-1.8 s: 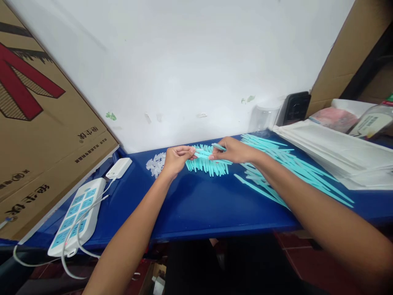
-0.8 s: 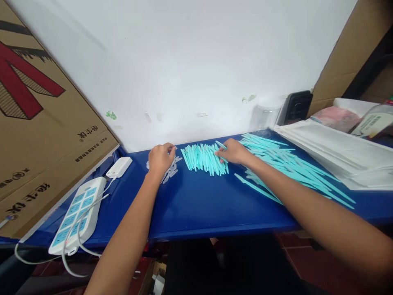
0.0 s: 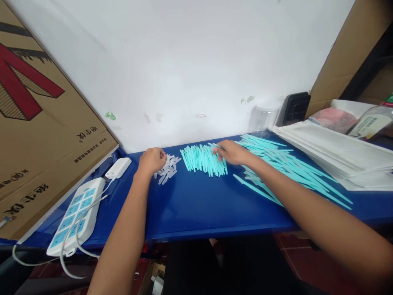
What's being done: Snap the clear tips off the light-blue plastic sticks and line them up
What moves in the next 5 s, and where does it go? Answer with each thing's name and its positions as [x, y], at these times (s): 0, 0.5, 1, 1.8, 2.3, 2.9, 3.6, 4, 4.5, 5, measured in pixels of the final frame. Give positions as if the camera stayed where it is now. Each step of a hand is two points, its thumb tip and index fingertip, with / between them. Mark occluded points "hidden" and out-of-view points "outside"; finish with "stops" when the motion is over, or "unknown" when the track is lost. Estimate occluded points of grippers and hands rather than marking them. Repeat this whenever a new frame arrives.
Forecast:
light-blue plastic stick: [221, 148] [214, 161] [213, 160] [213, 159] [214, 162] [215, 165] [225, 156] [221, 159] hidden hidden
clear plastic tip: hidden [198, 155] [197, 154] [198, 153] [197, 153] [198, 155] [171, 146] [178, 150] hidden hidden
left hand: [165, 157]/[165, 158] [198, 153]/[198, 154] [199, 153]/[196, 159] [201, 152]/[198, 159] [199, 150]/[196, 156] [200, 153]/[199, 155] [172, 141]/[169, 144] [180, 151]/[177, 153] [175, 158]/[172, 160] [172, 159]/[169, 160]
right hand: [214, 150]/[219, 159] [201, 162]/[207, 171] [203, 153]/[211, 161] [203, 152]/[210, 160] [200, 158]/[208, 163] [204, 164]/[208, 166] [215, 154]/[222, 158] [214, 151]/[218, 155] [241, 150]/[246, 146] [240, 149]/[244, 142]

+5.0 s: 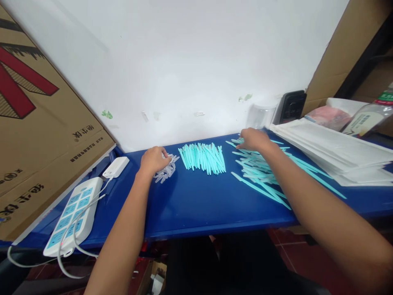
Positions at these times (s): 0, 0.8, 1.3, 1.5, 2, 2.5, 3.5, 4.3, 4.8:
light-blue plastic stick: hidden hidden [244, 146] [241, 141] [211, 155] [212, 157] [211, 160] [212, 163] [216, 165]
left hand: [170, 158]/[167, 159] [174, 152]/[173, 155] [175, 152]/[173, 155] [176, 151]/[174, 154] [198, 154]/[198, 149] [201, 158]/[199, 154] [200, 153]/[199, 157] [199, 152]/[198, 155] [202, 155]/[199, 158]
right hand: [237, 148]/[242, 141] [238, 147]/[244, 149] [238, 147]/[242, 149] [238, 143]/[239, 140] [205, 155]/[209, 155] [201, 155]/[209, 158] [200, 156]/[213, 161] [201, 159]/[208, 165] [202, 163]/[211, 168]

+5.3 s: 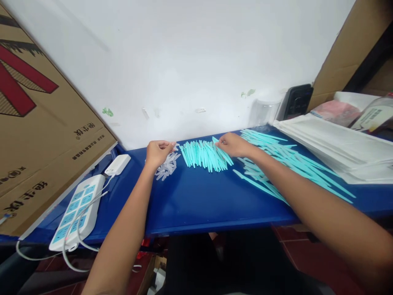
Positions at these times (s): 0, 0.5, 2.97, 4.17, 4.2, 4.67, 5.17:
light-blue plastic stick: hidden hidden [239, 142] [210, 147] [210, 147] [205, 143] [210, 146]
left hand: [176, 142]/[173, 147] [181, 150]/[176, 155] [217, 192]/[210, 184] [192, 145]/[195, 158] [192, 145]/[195, 158] [190, 142]/[191, 152] [196, 146]/[197, 155]
right hand: [216, 145]/[224, 150] [214, 146]/[217, 149] [241, 147]/[244, 147] [210, 151]/[215, 156] [209, 152]/[214, 156] [222, 140]/[221, 140] [206, 144]/[204, 150]

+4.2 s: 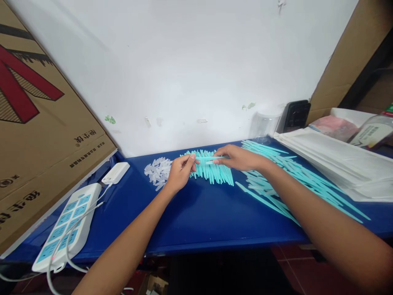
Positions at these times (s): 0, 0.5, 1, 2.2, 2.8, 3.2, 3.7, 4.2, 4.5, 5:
light-blue plastic stick: [212, 158] [207, 154] [213, 158] [222, 160] [224, 164] [224, 168] hidden hidden hidden hidden
clear plastic tip: [196, 159] [191, 157] [197, 157] [169, 147] [177, 153] hidden hidden hidden hidden hidden
left hand: [195, 156]/[197, 169] [193, 153]/[193, 163] [199, 157]/[200, 166] [169, 143]/[170, 151] [179, 153]/[178, 161] [174, 155]/[172, 163] [171, 166]/[168, 169] [185, 170]/[180, 168] [181, 172]/[178, 171] [187, 175]/[181, 173]
right hand: [212, 163]/[217, 168] [225, 152]/[224, 151] [209, 156]/[206, 161] [210, 159]/[218, 165] [213, 161]/[219, 164] [215, 162]/[220, 162] [231, 150]/[235, 153] [238, 161]/[243, 160] [246, 176]/[247, 169] [243, 164]/[247, 165]

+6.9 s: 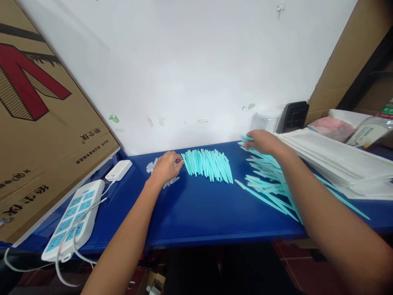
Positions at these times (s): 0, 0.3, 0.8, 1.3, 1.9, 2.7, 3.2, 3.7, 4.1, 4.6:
light-blue plastic stick: [254, 149] [231, 157] [223, 168] [221, 169] [222, 172] [218, 169] [217, 173] [223, 171] [228, 162] [224, 164]
light-blue plastic stick: [252, 139] [228, 148] [220, 156] [220, 156] [217, 159] [219, 154] [219, 156] [223, 156] [228, 150] [227, 151]
clear plastic tip: hidden [197, 158] [204, 163] [201, 161] [201, 162] [201, 160] [200, 160] [190, 154] [183, 152] [184, 155]
left hand: [183, 161]/[182, 164] [198, 159]/[197, 160] [207, 162]/[205, 168] [203, 160]/[201, 164] [202, 159]/[202, 162] [201, 157]/[201, 163] [202, 158]/[200, 163] [188, 149]/[188, 155] [183, 148]/[181, 155] [187, 153]/[184, 158]
right hand: [243, 146]/[249, 148] [216, 155]/[229, 155] [207, 163]/[218, 166] [208, 160]/[216, 168] [205, 164]/[216, 171] [204, 162]/[210, 166] [205, 168]/[215, 173] [210, 167]/[220, 171] [218, 156]/[231, 158] [219, 156]/[226, 160]

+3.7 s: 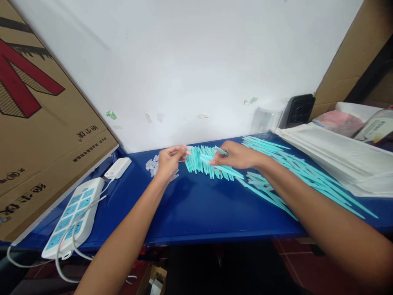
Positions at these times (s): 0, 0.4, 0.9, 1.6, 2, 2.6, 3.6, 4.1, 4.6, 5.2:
light-blue plastic stick: [223, 168] [228, 159] [225, 161] hidden hidden hidden hidden hidden hidden hidden
light-blue plastic stick: [223, 152] [228, 146] [228, 147] [233, 150] [226, 151] [217, 164] [234, 161] stops
clear plastic tip: hidden hidden hidden hidden [171, 159] [200, 160] hidden hidden hidden hidden
left hand: [187, 146]/[187, 152] [182, 145]/[180, 152] [186, 150]/[184, 156] [179, 159]/[174, 166] [177, 159]/[172, 160] [198, 157]/[196, 163] [178, 163]/[175, 168] [183, 173]/[183, 165] [182, 168]/[183, 163] [183, 159]/[184, 156]
right hand: [210, 164]/[220, 168] [219, 153]/[232, 155] [219, 153]/[227, 157] [226, 149]/[231, 154] [217, 147]/[217, 154] [205, 163]/[215, 169] [245, 145]/[251, 146] unknown

